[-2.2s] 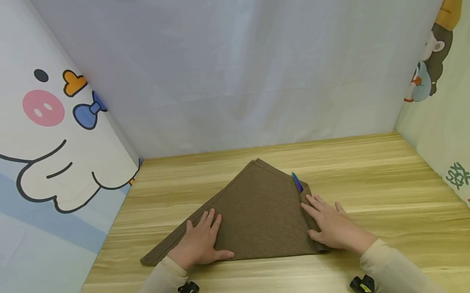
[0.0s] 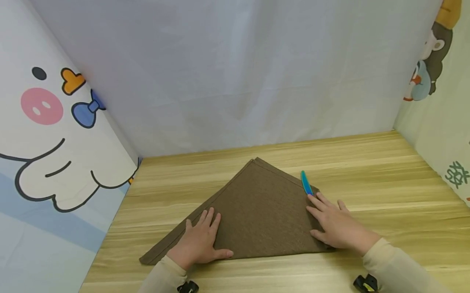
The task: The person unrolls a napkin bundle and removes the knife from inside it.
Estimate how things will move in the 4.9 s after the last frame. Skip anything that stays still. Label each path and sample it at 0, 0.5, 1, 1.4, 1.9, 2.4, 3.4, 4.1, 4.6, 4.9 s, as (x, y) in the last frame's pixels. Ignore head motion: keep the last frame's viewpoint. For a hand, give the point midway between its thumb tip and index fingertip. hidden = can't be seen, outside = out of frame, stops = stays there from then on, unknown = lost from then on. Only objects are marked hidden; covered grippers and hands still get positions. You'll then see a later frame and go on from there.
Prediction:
iridescent table knife: (308, 187) (310, 186) (316, 189) (320, 190) (324, 190) (326, 192) (326, 190) (329, 193) (332, 193) (336, 193)
right hand: (300, 215) (304, 213) (309, 211) (313, 210) (318, 209) (323, 210) (313, 216) (321, 214) (328, 213) (334, 213)

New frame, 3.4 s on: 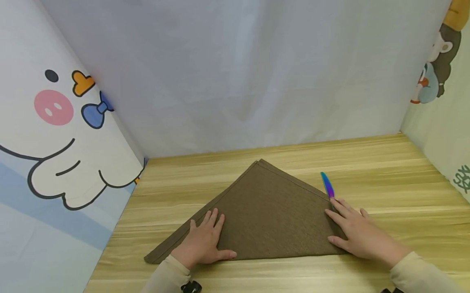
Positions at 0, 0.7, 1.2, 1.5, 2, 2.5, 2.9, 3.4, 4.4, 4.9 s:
iridescent table knife: (330, 192) (333, 196) (336, 196) (341, 196) (344, 199) (344, 199) (344, 200) (345, 199) (347, 199) (354, 200)
right hand: (317, 219) (325, 217) (333, 215) (339, 215) (342, 215) (338, 221) (336, 224) unknown

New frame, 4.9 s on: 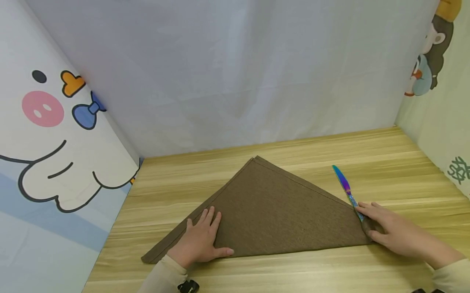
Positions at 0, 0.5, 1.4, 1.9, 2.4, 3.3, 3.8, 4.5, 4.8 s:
right hand: (348, 215) (347, 216) (356, 221) (360, 221) (363, 220) (371, 228) (384, 228) (387, 228) (371, 216)

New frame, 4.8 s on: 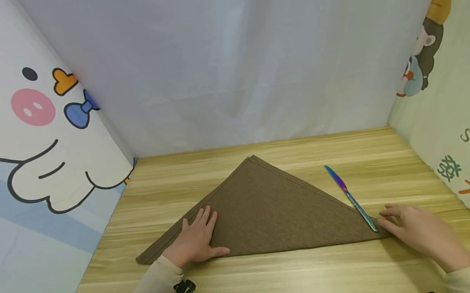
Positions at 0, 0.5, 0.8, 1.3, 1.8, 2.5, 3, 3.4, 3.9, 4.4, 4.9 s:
iridescent table knife: (350, 198) (350, 198) (350, 198) (349, 196) (343, 195) (342, 195) (341, 196) (338, 198) (337, 190) (325, 173) (317, 171)
right hand: (365, 214) (347, 202) (341, 198) (342, 199) (340, 201) (341, 201) (344, 203) (344, 205) (344, 195) (331, 179) (324, 176)

